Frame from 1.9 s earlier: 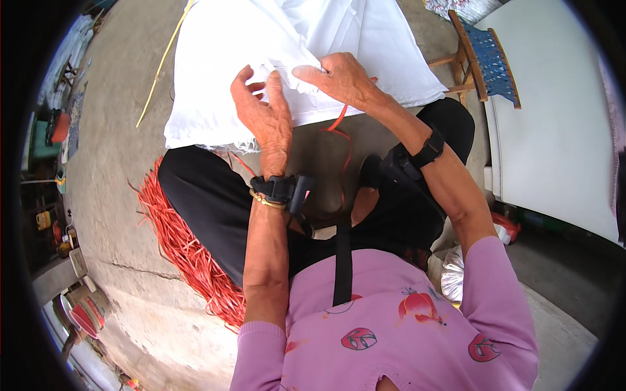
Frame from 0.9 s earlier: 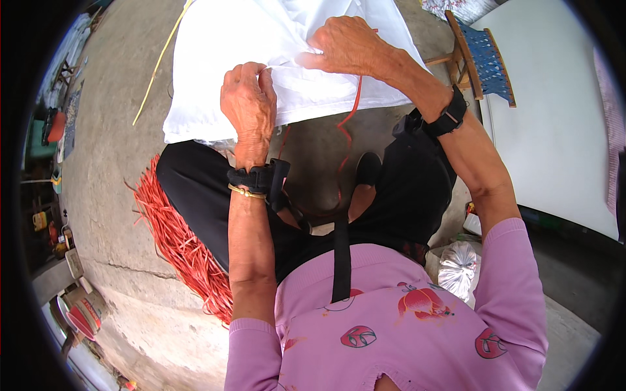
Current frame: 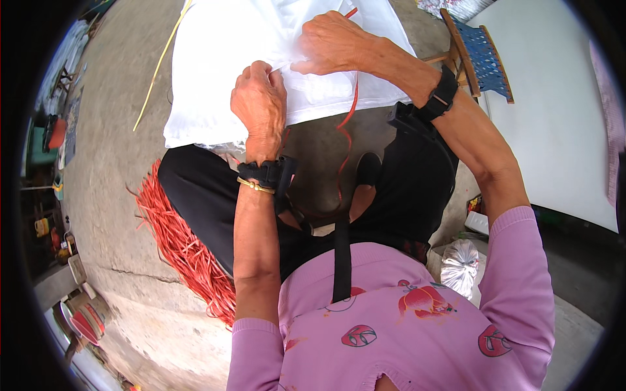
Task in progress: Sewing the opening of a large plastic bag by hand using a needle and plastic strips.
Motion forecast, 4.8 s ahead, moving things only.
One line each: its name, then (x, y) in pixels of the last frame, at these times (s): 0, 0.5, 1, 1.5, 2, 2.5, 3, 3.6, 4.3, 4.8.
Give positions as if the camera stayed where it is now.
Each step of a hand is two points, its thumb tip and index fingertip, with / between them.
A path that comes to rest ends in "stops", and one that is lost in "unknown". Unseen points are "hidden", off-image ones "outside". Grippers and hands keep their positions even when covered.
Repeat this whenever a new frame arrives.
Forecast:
large white woven plastic bag: (274, 44) (272, 46) (265, 47) (274, 37) (275, 37) (287, 45) (302, 28) (307, 19) (306, 27) (303, 32)
metal sewing needle: (279, 68) (275, 73) (266, 76) (272, 64) (279, 64) (285, 65) (292, 66) (300, 68) hidden hidden
single red plastic strip: (349, 115) (350, 116) (353, 118) (351, 119) (351, 116) (350, 121) (332, 54) (337, 67) (274, 55) (360, 123)
left hand: (272, 71)/(268, 72) (268, 78)/(263, 74) (262, 74)/(261, 71) (283, 77)/(271, 67) (274, 77)/(269, 77) (274, 46)/(271, 28) (284, 47)/(280, 22) (277, 31)/(288, 31) (269, 50)/(279, 48) (270, 43)/(266, 41)
right hand: (299, 63)/(321, 48) (306, 59)/(317, 45) (294, 68)/(314, 51) (283, 54)/(313, 58) (311, 44)/(338, 42) (286, 35)/(296, 22) (298, 71)/(299, 73) (303, 61)/(300, 76) (316, 70)/(313, 91) (426, 180)/(425, 200)

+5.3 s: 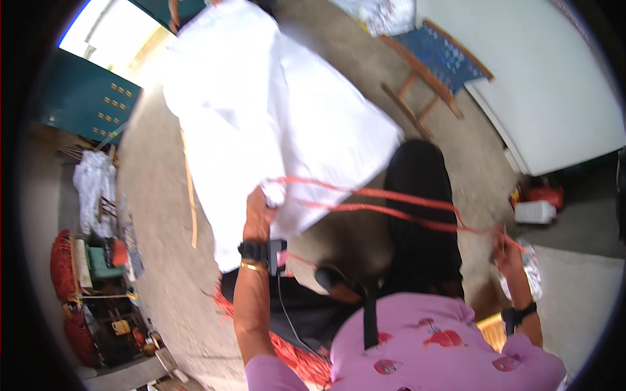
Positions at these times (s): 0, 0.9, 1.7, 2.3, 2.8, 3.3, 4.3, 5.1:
large white woven plastic bag: (249, 112) (292, 172) (292, 172) hidden hidden hidden hidden hidden
metal sewing needle: hidden (425, 180) (410, 178) (400, 187) (397, 189) hidden hidden hidden
single red plastic strip: (377, 198) hidden (195, 137) hidden hidden hidden hidden hidden
left hand: (265, 178)/(269, 174) (230, 354)/(233, 345) (307, 328)/(294, 334) (291, 337)/(287, 347) (318, 327)/(306, 333) (324, 314)/(309, 322) (324, 330)/(320, 333) (325, 330)/(324, 330)
right hand: (504, 235)/(503, 242) (425, 186)/(430, 185) (408, 185)/(415, 180) (398, 195)/(406, 188) (395, 195)/(400, 190) (392, 213)/(398, 209) (337, 257)/(338, 251) (324, 258)/(328, 252)

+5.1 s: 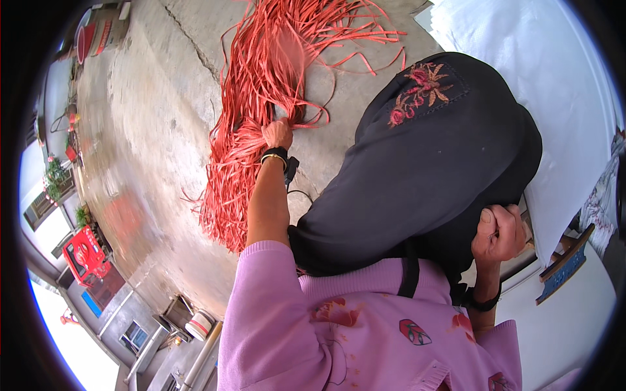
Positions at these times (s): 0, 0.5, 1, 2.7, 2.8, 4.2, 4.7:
bundle of red plastic strips: (274, 117) (247, 110) hidden (188, 89) (175, 103) (131, 186) (119, 277)
left hand: (285, 125)/(283, 124) (264, 120)/(254, 117) (238, 108)/(230, 115) (180, 99)/(187, 91) (175, 100)/(184, 90) (142, 236)/(140, 236) (143, 323)/(141, 324)
right hand: (489, 206)/(493, 209) (481, 199)/(488, 203) (486, 187)/(487, 190) (180, 85)/(152, 71) (183, 111)/(155, 100) (123, 141)/(118, 142) (94, 183)/(95, 166)

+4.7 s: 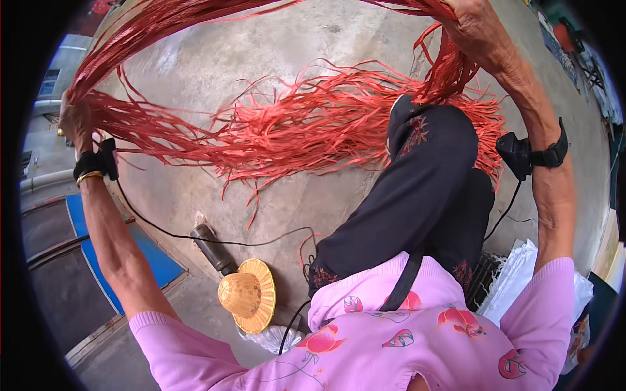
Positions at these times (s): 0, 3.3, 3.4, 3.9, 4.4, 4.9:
bundle of red plastic strips: (166, 20) hidden (514, 292) (490, 329) (453, 331) (455, 344)
left hand: (80, 92)/(76, 91) (258, 59)/(252, 43) (411, 62)/(412, 46) (480, 357)/(479, 357) (487, 334)/(480, 336) (522, 339)/(520, 342)

